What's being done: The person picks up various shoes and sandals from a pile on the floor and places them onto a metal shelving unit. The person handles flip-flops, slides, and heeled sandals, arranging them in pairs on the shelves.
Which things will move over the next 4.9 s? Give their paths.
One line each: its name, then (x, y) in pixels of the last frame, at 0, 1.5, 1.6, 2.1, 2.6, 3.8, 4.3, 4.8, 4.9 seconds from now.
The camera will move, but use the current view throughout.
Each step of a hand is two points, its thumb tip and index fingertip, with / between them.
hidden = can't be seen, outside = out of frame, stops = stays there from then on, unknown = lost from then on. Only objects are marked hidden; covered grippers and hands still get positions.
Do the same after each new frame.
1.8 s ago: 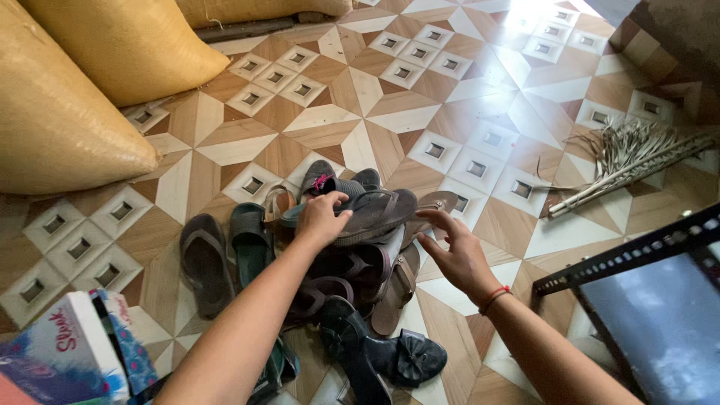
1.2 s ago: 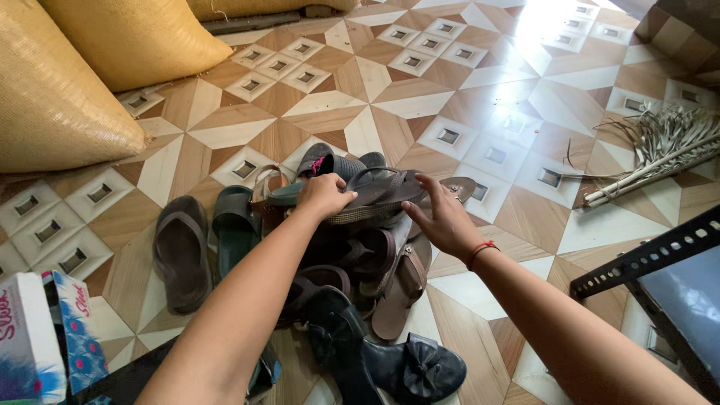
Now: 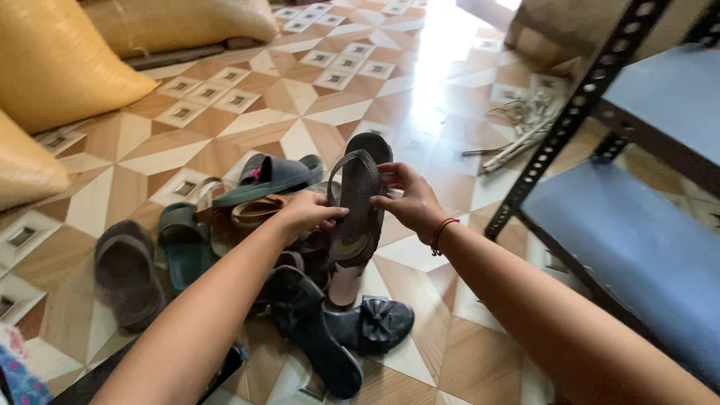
gray flip-flop: (360, 202) outside outside outside hidden hidden hidden hidden hidden
left hand: (347, 211)/(341, 216) outside outside outside outside unknown
right hand: (374, 202)/(378, 172) outside outside outside unknown

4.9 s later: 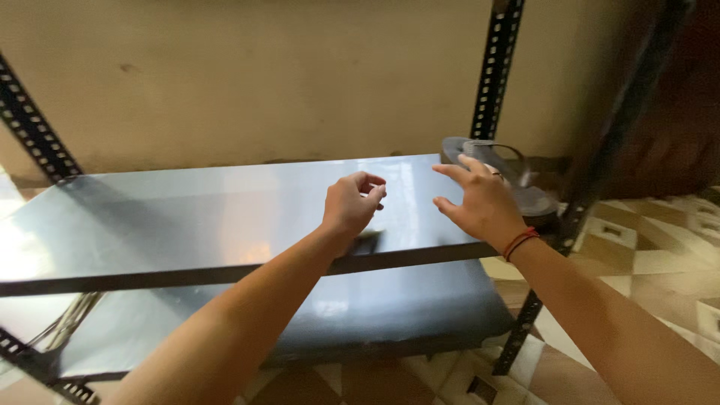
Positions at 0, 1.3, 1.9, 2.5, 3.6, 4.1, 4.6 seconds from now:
left hand: (381, 186)/(382, 185) outside outside unknown
right hand: (437, 202)/(438, 167) outside outside unknown

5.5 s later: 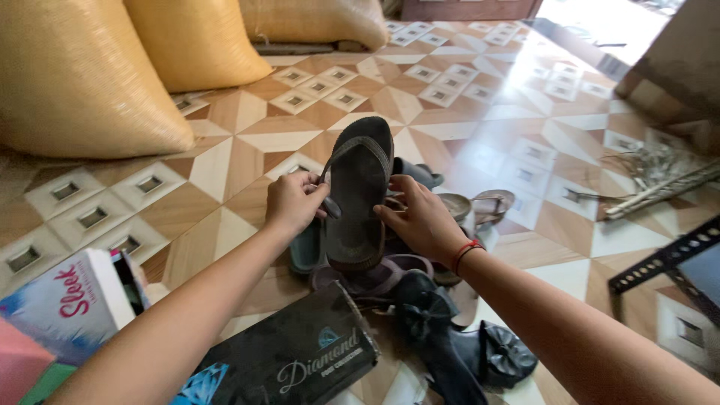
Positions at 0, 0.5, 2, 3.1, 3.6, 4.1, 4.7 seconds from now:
gray flip-flop: (358, 194) (444, 199) outside hidden hidden hidden hidden
left hand: (328, 184)/(328, 189) (410, 180)/(408, 183) outside unknown
right hand: (378, 209)/(391, 182) (472, 215)/(485, 188) outside unknown

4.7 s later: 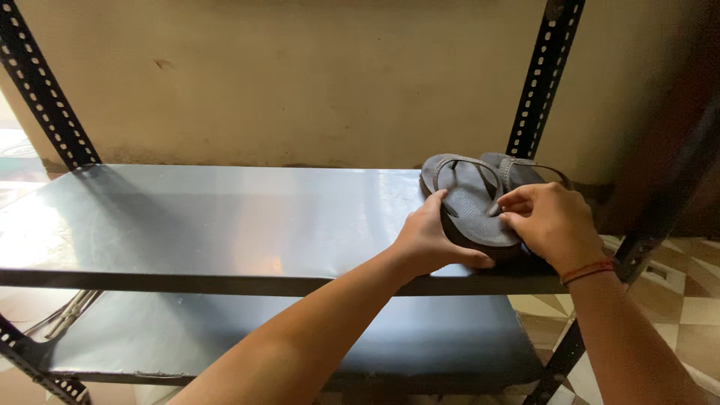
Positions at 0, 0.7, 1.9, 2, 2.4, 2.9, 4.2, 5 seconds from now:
gray flip-flop: (470, 205) (458, 213) stops
left hand: (486, 266)/(443, 191) (411, 225)/(406, 209) outside outside outside unknown
right hand: (501, 216)/(501, 203) (444, 197)/(446, 183) outside outside outside outside outside outside

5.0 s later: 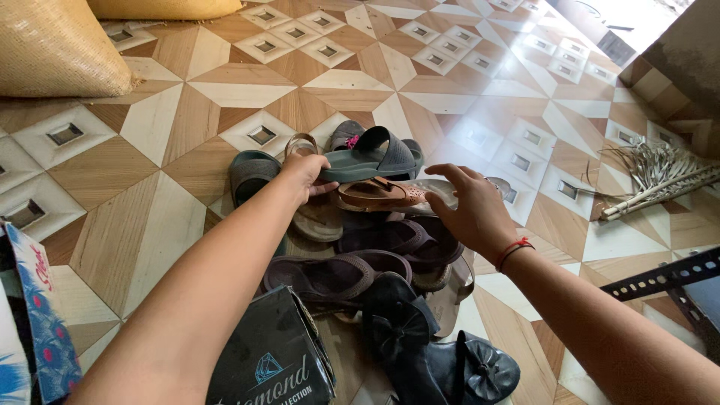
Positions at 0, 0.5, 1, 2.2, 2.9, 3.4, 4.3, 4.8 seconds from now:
dark green slide sandal: (363, 160) (357, 156) (399, 150) outside outside outside outside outside
left hand: (328, 162)/(326, 162) (321, 161)/(321, 159) (343, 163)/(344, 157) outside/(705, 282) outside unknown
right hand: (428, 196)/(428, 171) (438, 196)/(442, 167) (467, 192)/(489, 154) outside outside unknown

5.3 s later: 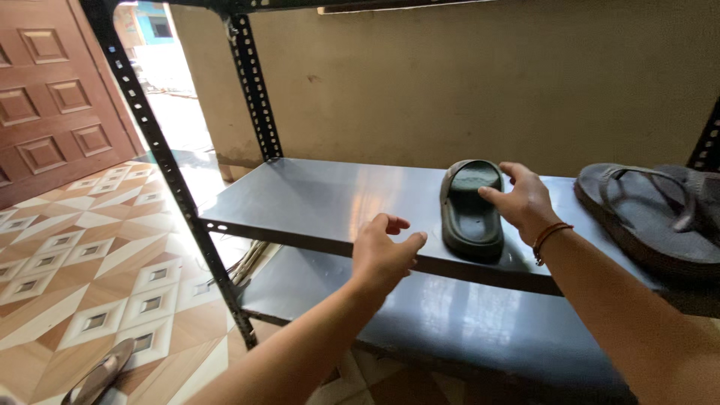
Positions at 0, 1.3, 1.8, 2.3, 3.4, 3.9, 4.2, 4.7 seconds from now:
left hand: (423, 235)/(406, 229) (47, 388)/(51, 372) outside outside outside outside outside outside
right hand: (481, 192)/(501, 170) (233, 305)/(192, 295) (156, 355)/(104, 376) outside outside outside outside outside

